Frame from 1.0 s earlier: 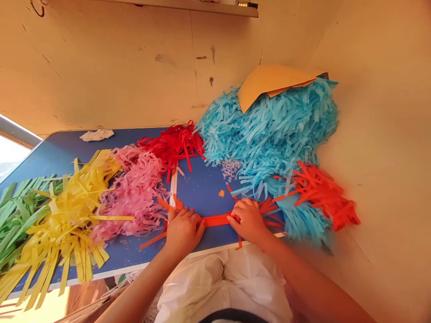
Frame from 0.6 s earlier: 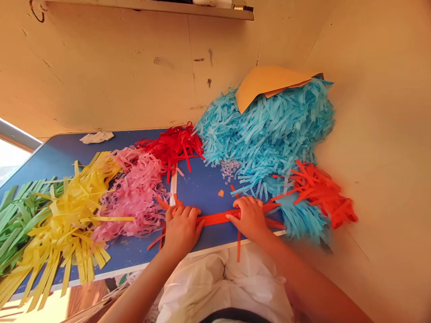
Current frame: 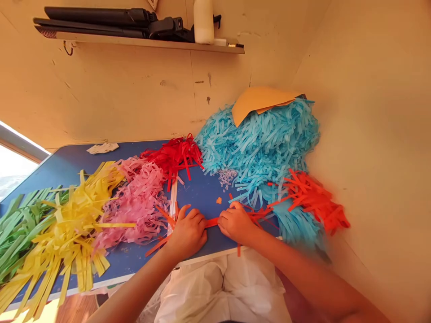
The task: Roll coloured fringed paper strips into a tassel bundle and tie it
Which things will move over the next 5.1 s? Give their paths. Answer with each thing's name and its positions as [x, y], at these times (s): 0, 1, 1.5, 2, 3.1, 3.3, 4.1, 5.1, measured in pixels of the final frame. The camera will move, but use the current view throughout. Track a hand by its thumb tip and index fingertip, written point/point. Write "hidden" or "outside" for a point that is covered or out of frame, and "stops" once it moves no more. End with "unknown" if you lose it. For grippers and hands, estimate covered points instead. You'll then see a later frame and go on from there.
red-orange fringed paper strip: [212, 223] [215, 222] [212, 224] [212, 221] [209, 220] [210, 217] [208, 207] [210, 213]
left hand: [206, 226]/[208, 225] [201, 222]/[200, 227] [206, 226]/[210, 227] [200, 223]/[205, 225] [205, 223]/[211, 223] [207, 219]/[211, 223] [204, 208]/[207, 210] [210, 212]/[211, 220]
right hand: [220, 219]/[224, 225] [230, 216]/[235, 218] [217, 219]/[220, 224] [221, 216]/[223, 222] [213, 220]/[215, 225] [213, 218]/[214, 222] [209, 209]/[214, 215] [245, 198]/[242, 200]

